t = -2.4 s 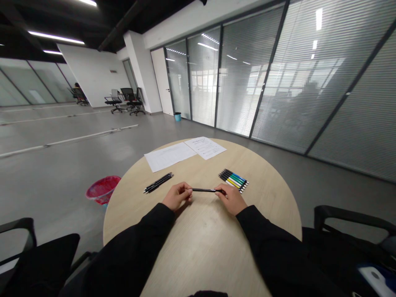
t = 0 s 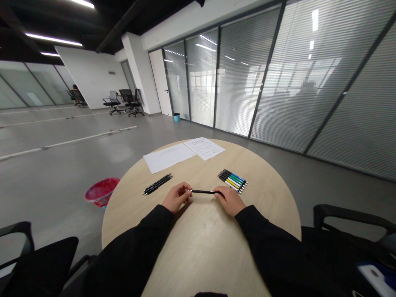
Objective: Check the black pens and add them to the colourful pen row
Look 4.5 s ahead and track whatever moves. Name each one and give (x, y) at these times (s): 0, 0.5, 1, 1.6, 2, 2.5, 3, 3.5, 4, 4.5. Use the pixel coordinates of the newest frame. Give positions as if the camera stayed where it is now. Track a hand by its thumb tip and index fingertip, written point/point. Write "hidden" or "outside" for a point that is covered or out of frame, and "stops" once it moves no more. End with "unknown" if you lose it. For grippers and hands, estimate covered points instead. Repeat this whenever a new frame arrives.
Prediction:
black pen: (206, 191) (208, 191) (210, 189) (210, 190) (209, 192) (209, 192) (211, 190) (215, 186) (214, 187) (210, 190)
left hand: (194, 192)/(191, 191) (191, 186)/(188, 193) (191, 192)/(189, 191) (189, 197)/(191, 196) (191, 193)/(192, 188) (191, 191)/(191, 191) (188, 187)/(186, 189) (183, 183)/(181, 186) (182, 183)/(180, 186) (185, 185)/(182, 188)
right hand: (216, 194)/(213, 194) (216, 194)/(213, 194) (218, 192)/(215, 193) (217, 193)/(215, 194) (217, 194)/(214, 195) (216, 194)/(213, 195) (219, 192)/(216, 192) (223, 189)/(219, 187) (220, 188)/(216, 186) (221, 195)/(216, 194)

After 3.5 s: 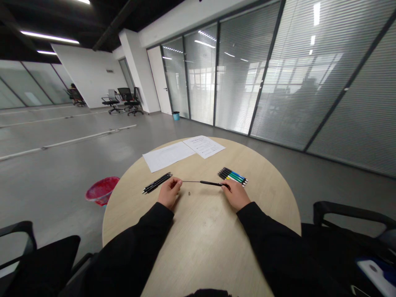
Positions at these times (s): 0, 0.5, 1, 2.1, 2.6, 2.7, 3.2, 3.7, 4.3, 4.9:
thin ink refill: (191, 181) (189, 181) (190, 182) (204, 190) stops
left hand: (183, 182)/(181, 185) (182, 181)/(180, 185) (185, 183)/(182, 187) (186, 186)/(186, 188) (186, 190)/(185, 191) (186, 190)/(185, 191) (185, 190)/(185, 191) (175, 182)/(177, 187) (179, 183)/(179, 190) (186, 187)/(187, 188)
right hand: (223, 186)/(219, 185) (220, 186)/(216, 184) (220, 193)/(216, 192) (216, 195)/(216, 197) (216, 197)/(216, 199) (215, 198)/(216, 199) (215, 198)/(216, 199) (219, 187)/(221, 192) (222, 189)/(219, 189) (217, 191)/(217, 192)

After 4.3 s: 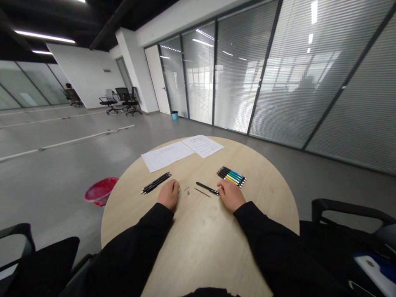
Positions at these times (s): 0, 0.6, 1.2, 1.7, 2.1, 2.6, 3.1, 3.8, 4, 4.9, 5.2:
black pen: (208, 188) (208, 188) (210, 183) (212, 180) (213, 178) (218, 173) (215, 176) (211, 183) (209, 184) stops
thin ink refill: (202, 192) (202, 192) (202, 192) (206, 192) (208, 196) (195, 178) (189, 177) (193, 182) hidden hidden hidden
left hand: (178, 183)/(178, 190) (185, 186)/(186, 188) (195, 189)/(198, 190) (200, 190)/(200, 193) (203, 194)/(202, 198) (189, 183)/(193, 182) (183, 180)/(185, 182) (187, 183)/(191, 184) (191, 186)/(195, 185) (191, 186)/(191, 189) (191, 186)/(191, 189)
right hand: (221, 188)/(218, 188) (216, 190)/(216, 192) (218, 188)/(218, 189) (220, 185)/(219, 186) (221, 183)/(220, 184) (225, 179)/(221, 176) (224, 180)/(219, 178) (220, 184)/(215, 183) (218, 185)/(214, 184) stops

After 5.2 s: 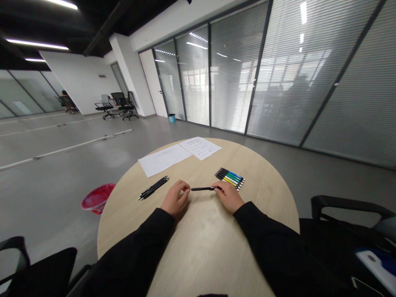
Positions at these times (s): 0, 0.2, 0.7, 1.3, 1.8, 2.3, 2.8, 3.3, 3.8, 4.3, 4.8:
left hand: (189, 190)/(190, 193) (189, 190)/(189, 193) (189, 190)/(189, 191) (181, 192)/(182, 192) (185, 192)/(184, 196) (184, 190)/(183, 192) (186, 189)/(185, 191) (186, 190)/(187, 193) (189, 192)/(190, 193) stops

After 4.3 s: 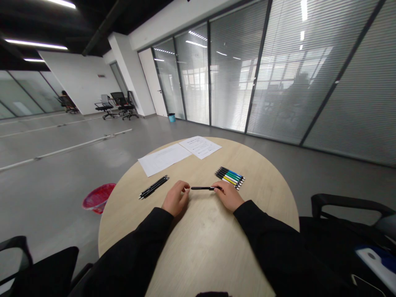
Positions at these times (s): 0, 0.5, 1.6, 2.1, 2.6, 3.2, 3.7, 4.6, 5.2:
left hand: (189, 190)/(190, 190) (189, 190)/(189, 192) (191, 192)/(185, 199) (184, 183)/(182, 194) (187, 185)/(184, 195) (190, 187)/(185, 196) (189, 185)/(185, 198) (190, 187)/(187, 196) (188, 186)/(183, 200)

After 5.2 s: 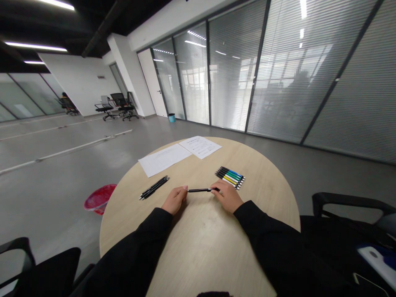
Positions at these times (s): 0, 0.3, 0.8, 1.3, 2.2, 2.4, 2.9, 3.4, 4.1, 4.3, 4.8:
left hand: (189, 186)/(184, 200) (188, 186)/(183, 200) (190, 188)/(186, 192) (188, 185)/(188, 187) (189, 186)/(185, 196) (189, 187)/(186, 194) (192, 191)/(188, 190) (189, 186)/(185, 198) (187, 185)/(186, 197) (190, 187)/(185, 198) (190, 187)/(188, 195)

